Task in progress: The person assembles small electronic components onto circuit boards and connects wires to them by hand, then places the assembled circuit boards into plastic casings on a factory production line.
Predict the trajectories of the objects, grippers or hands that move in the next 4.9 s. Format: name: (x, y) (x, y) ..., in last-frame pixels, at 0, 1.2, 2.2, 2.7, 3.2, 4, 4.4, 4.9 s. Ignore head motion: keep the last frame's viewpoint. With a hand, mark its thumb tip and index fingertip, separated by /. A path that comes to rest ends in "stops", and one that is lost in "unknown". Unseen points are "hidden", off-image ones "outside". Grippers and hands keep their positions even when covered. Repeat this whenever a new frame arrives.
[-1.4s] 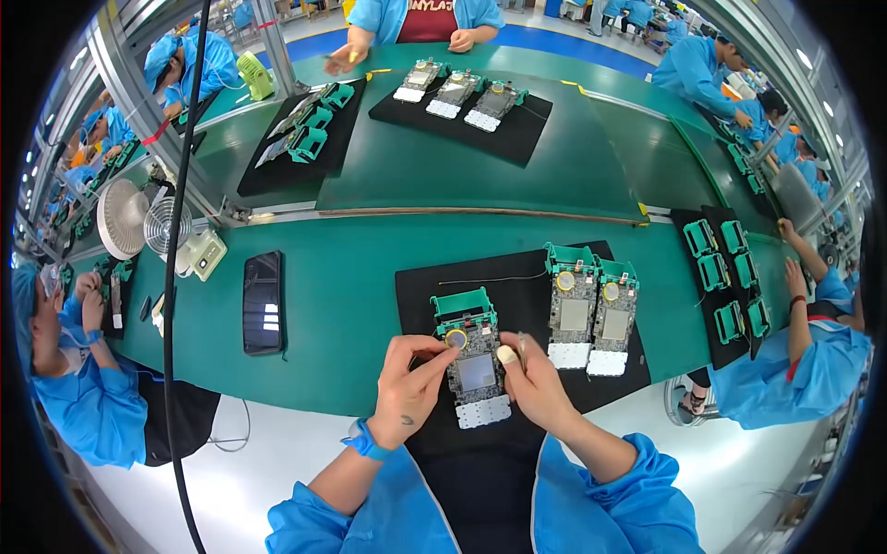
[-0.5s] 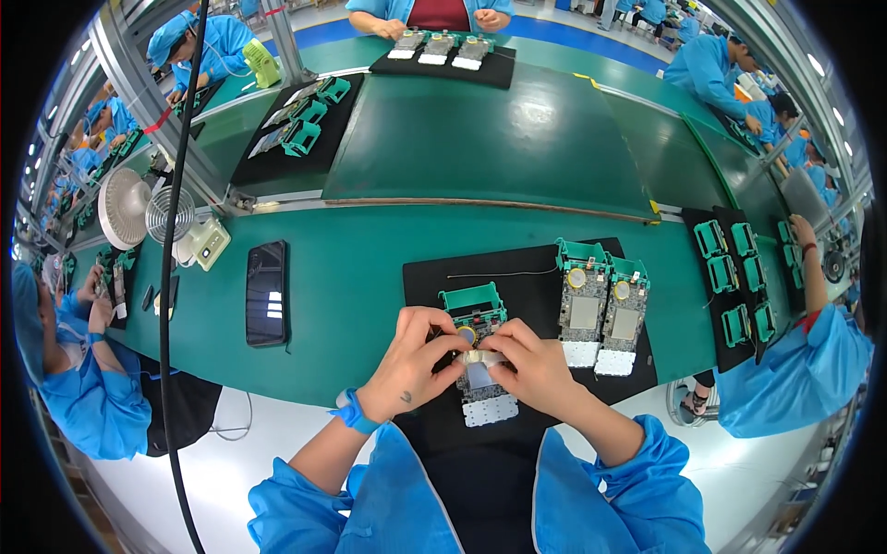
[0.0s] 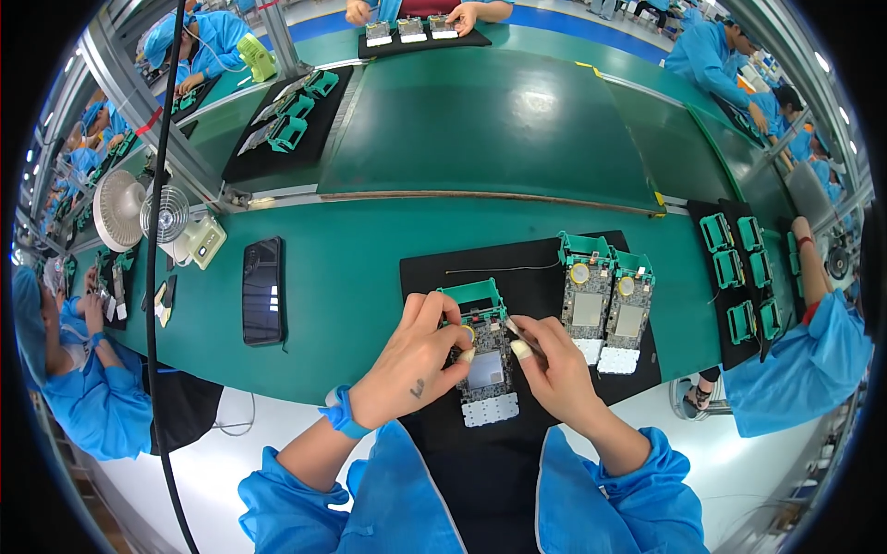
circuit board with green casing: (482, 357) (476, 352) (443, 314) stops
circuit board with green casing: (585, 299) (585, 299) (585, 299) (578, 317) (547, 340) stops
metal tweezers: (524, 337) (494, 364) (613, 314) (588, 296) (582, 317) (549, 335) (570, 317) (575, 330)
left hand: (461, 362)/(461, 349) (456, 357)/(459, 343) (488, 362)/(494, 339) (551, 325)/(567, 302) (528, 341)/(535, 329) (527, 343)/(532, 324) (528, 344)/(527, 331) (527, 344)/(528, 331)
right hand: (520, 350)/(515, 320) (510, 383)/(482, 352) (617, 330)/(624, 307) (583, 314)/(572, 320) (564, 333)/(559, 325) (550, 346)/(551, 327) (569, 337)/(568, 310) (581, 359)/(577, 324)

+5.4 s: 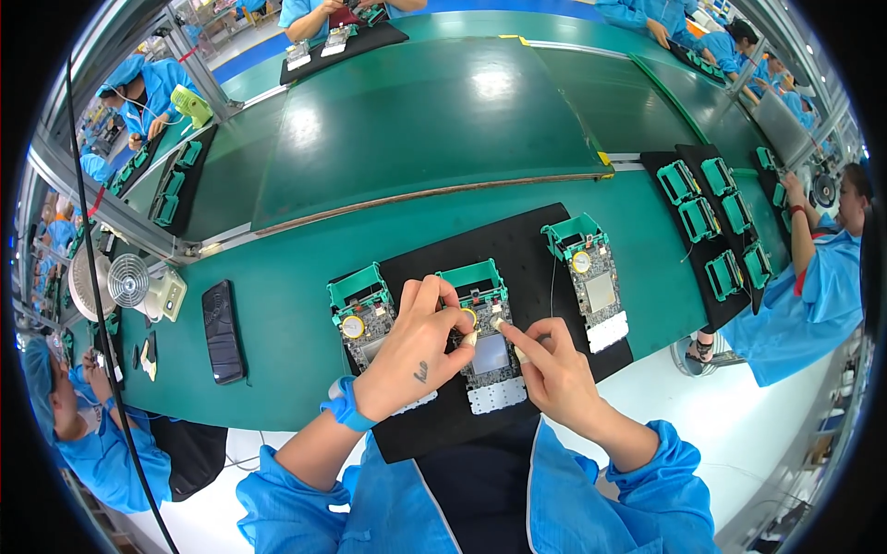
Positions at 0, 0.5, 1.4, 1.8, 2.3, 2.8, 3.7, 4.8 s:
circuit board with green casing: (486, 341) (481, 334) (465, 311) stops
circuit board with green casing: (593, 283) (593, 283) (594, 316) (582, 326) (566, 319) (562, 320) (557, 319) (545, 310)
metal tweezers: (510, 334) (504, 345) (592, 275) (575, 286) (592, 289) (563, 307) (584, 308) (569, 321)
left hand: (464, 346)/(463, 333) (464, 346)/(463, 333) (556, 306)/(571, 294) (526, 330)/(550, 321) (542, 320)/(551, 310) (540, 318)/(547, 303) stops
right hand: (525, 361)/(504, 327) (525, 366)/(488, 338) (594, 290)/(578, 295) (582, 311)/(563, 310) (586, 307)/(593, 289) (565, 322)/(569, 303) (592, 337)/(585, 301) (579, 352)/(562, 314)

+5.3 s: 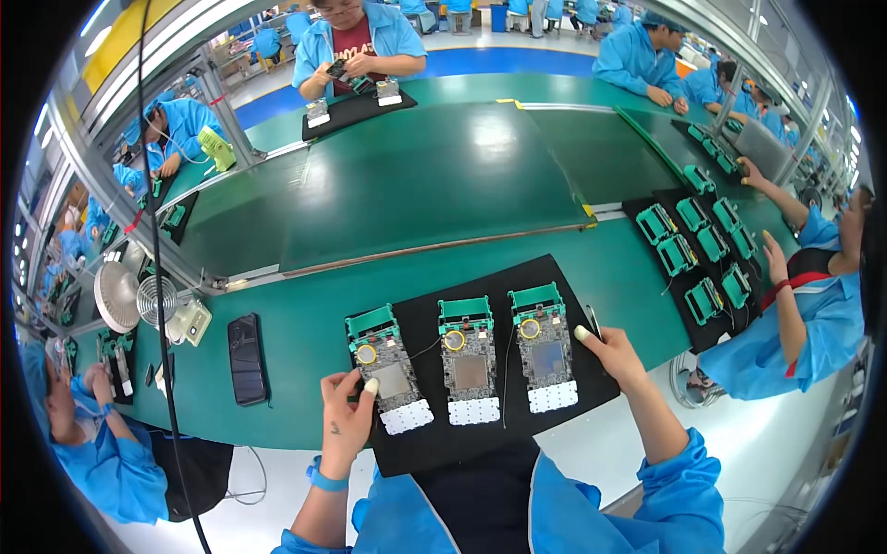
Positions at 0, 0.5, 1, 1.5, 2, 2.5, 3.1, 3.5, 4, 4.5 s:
circuit board with green casing: (387, 368) (403, 341) (397, 175) (338, 141) stops
circuit board with green casing: (470, 360) (476, 331) (442, 174) (373, 138) stops
circuit board with green casing: (545, 349) (565, 324) (500, 178) (414, 142) stops
black foam tray: (485, 366) (485, 334) (455, 188) (387, 152) stops
metal tweezers: (593, 321) (620, 305) (548, 172) (447, 154) (762, 292) (758, 273) (556, 371) (545, 399) (472, 311) (458, 322)
black foam tray: (735, 233) (735, 233) (735, 233) (735, 233) (715, 221) (719, 223) (643, 278) (485, 330) (471, 332) (471, 332)
circuit board with green casing: (725, 213) (725, 213) (725, 213) (725, 213) (725, 213) (716, 176) (661, 267) (472, 340) (448, 337) (436, 360)
circuit board with green casing: (743, 242) (743, 242) (743, 242) (743, 242) (743, 242) (738, 218) (668, 225) (522, 287) (500, 286) (500, 286)
circuit board with green casing: hidden hidden hidden (742, 244) (742, 244) (714, 232) (677, 219) (567, 286) (564, 294) (564, 294)
left hand: (370, 389)/(360, 373) (371, 354)/(367, 337) (368, 298)/(365, 291) (356, 306)/(351, 306) (355, 298)/(352, 301) (395, 292)/(390, 287) (568, 287)/(576, 274) (387, 317)/(398, 304) (415, 352)/(421, 336) (406, 357)/(401, 349)
right hand: (580, 333)/(583, 346) (600, 314)/(589, 314) (543, 174)/(545, 189) (455, 168)/(457, 168) (765, 301)/(763, 309) (742, 271)/(747, 291) (552, 376)/(556, 356) (548, 408)/(541, 394) (468, 325)/(465, 318) (458, 342)/(446, 345)

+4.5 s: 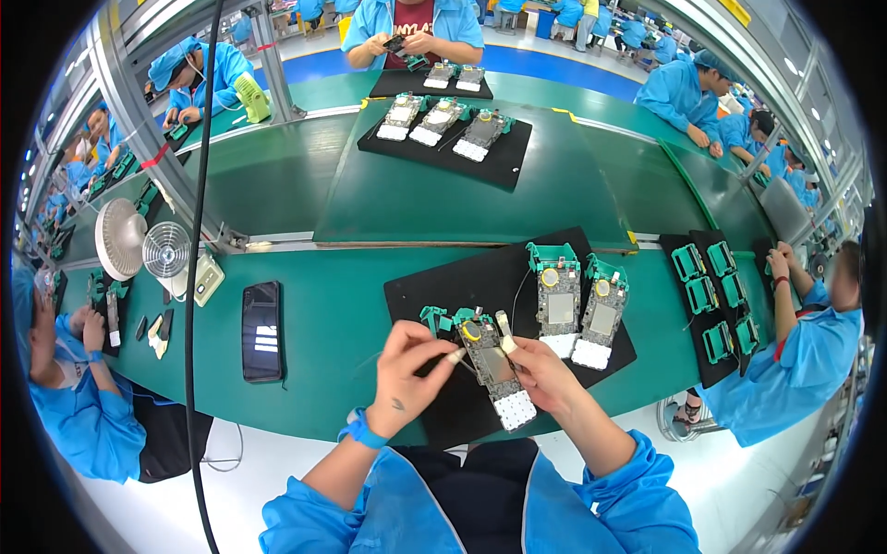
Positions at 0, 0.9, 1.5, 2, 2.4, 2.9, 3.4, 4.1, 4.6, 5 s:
metal tweezers: (504, 325) (473, 363) (512, 337) (507, 346) (480, 365) (499, 351) (573, 291) (549, 320) (554, 319) (522, 336)
circuit board with green casing: (488, 363) (469, 364) (472, 364) (472, 366) (467, 365) (462, 355) (426, 324) stops
circuit board with green casing: (557, 299) (557, 299) (557, 299) (557, 299) (557, 299) (557, 299) (552, 299) (548, 346) (531, 343) (530, 346)
left hand: (454, 354)/(452, 347) (450, 367)/(462, 354) (454, 367)/(454, 356) (452, 369)/(451, 359) (453, 369)/(450, 359) (442, 357)/(440, 345) (465, 325)/(471, 312) (517, 343)/(528, 331) (499, 348)/(504, 339) (498, 348)/(508, 333)
right hand: (502, 345)/(487, 346) (483, 370)/(477, 351) (513, 355)/(508, 330) (521, 376)/(505, 344) (499, 392)/(476, 361) (521, 368)/(512, 339) (569, 293)/(571, 283) (545, 338)/(537, 348) (541, 333)/(534, 326) (530, 351)/(532, 332)

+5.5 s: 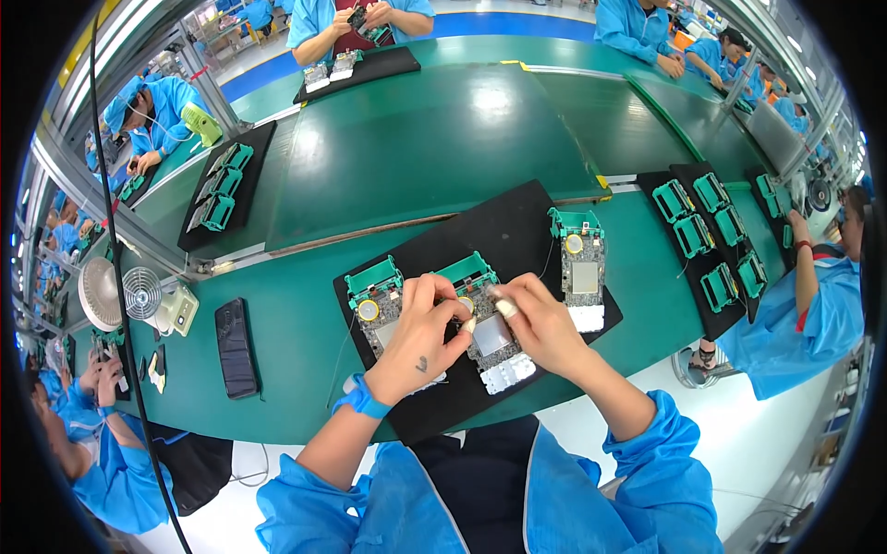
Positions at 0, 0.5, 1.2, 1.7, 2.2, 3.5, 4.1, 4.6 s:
metal tweezers: (499, 295) (516, 300) (499, 326) (595, 259) (578, 277) (577, 267) (584, 283) (586, 289)
circuit board with green casing: (486, 325) (489, 324) (481, 318) (456, 280) stops
circuit board with green casing: (582, 269) (582, 269) (582, 269) (573, 281) (575, 309) (551, 304) stops
left hand: (464, 332)/(465, 317) (464, 330)/(463, 317) (467, 329)/(462, 318) (534, 292)/(542, 270) (552, 302)/(565, 286) (535, 300)/(538, 286) (538, 303)/(537, 292) (540, 303)/(535, 293)
right hand: (506, 314)/(496, 294) (532, 324)/(520, 289) (517, 351)/(490, 318) (592, 268)/(583, 278) (583, 295)/(575, 307) (580, 289)/(576, 264) (586, 301)/(583, 275) (594, 314)/(588, 284)

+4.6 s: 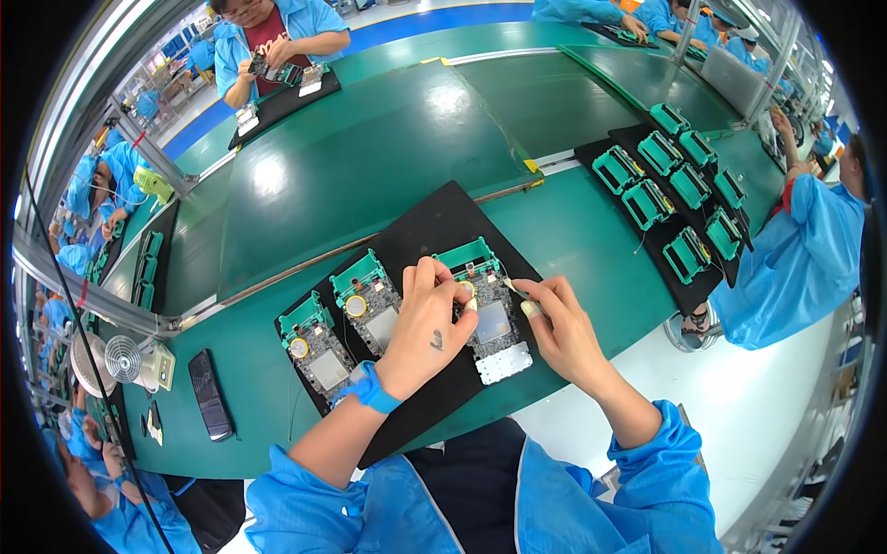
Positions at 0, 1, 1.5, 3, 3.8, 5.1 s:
metal tweezers: (518, 289) (504, 315) (510, 312) (487, 294) (499, 306) (545, 225)
circuit board with green casing: (317, 353) (317, 353) (317, 353) (317, 353) (317, 353) (322, 334)
circuit board with green casing: (489, 312) (484, 304) (484, 307) (486, 310) (484, 308) (473, 276)
left hand: (469, 313)/(462, 303) (476, 315)/(465, 304) (474, 315)/(463, 303) (470, 313)/(461, 298) (471, 313)/(464, 300) (300, 361)/(301, 339)
right hand: (534, 314)/(518, 284) (519, 343)/(490, 304) (521, 333)/(496, 301) (495, 307)/(490, 286) (522, 331)/(499, 302) (523, 239)/(521, 251)

